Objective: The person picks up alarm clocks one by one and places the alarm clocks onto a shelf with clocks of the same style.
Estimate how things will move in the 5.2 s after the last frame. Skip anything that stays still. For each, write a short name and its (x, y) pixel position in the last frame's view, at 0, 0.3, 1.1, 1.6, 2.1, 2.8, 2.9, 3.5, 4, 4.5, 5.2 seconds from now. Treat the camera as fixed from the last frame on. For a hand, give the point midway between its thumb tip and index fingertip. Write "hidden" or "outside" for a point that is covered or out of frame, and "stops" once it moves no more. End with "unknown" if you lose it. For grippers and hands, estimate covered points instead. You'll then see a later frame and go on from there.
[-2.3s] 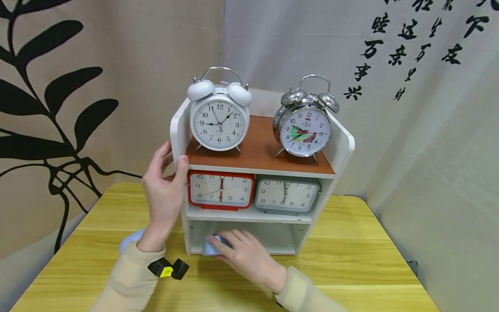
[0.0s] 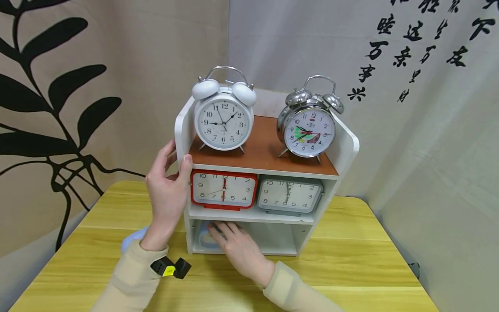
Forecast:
left hand: (180, 148) (179, 147) (180, 147) (180, 148) (179, 148) (179, 148) (180, 148) (170, 164) (161, 185) (144, 204) (140, 225)
right hand: (210, 233) (210, 231) (209, 227) (207, 226) (208, 227) (205, 238) (205, 241) (219, 248) (257, 225) (318, 199) (328, 187)

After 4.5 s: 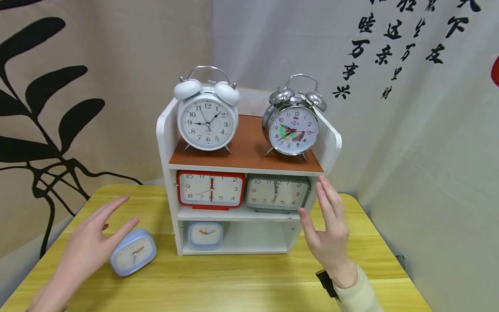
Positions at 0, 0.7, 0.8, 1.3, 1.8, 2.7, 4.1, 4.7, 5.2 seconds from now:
small light blue square alarm clock: (133, 252) (133, 252) (133, 252) (132, 252) (132, 252) (134, 254) (168, 268) (187, 269) (202, 268)
left hand: (130, 207) (127, 228) (128, 230) (129, 236) (127, 238) (130, 243) (167, 263) (186, 262) (201, 263)
right hand: (303, 196) (315, 184) (313, 183) (309, 183) stops

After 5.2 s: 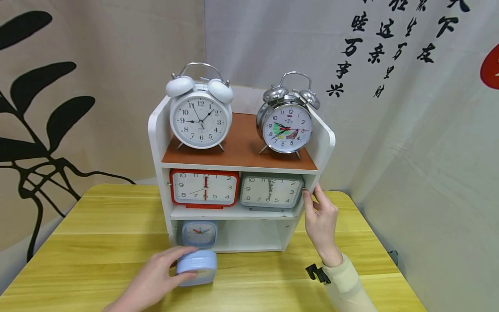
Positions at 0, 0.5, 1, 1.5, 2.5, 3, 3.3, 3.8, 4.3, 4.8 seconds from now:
small light blue square alarm clock: (196, 268) (211, 269) (226, 270) (242, 265) (257, 245) (258, 239) (259, 237) (260, 235) stops
left hand: (195, 262) (209, 262) (224, 263) (240, 258) (253, 242) (254, 235) (256, 234) (257, 231) stops

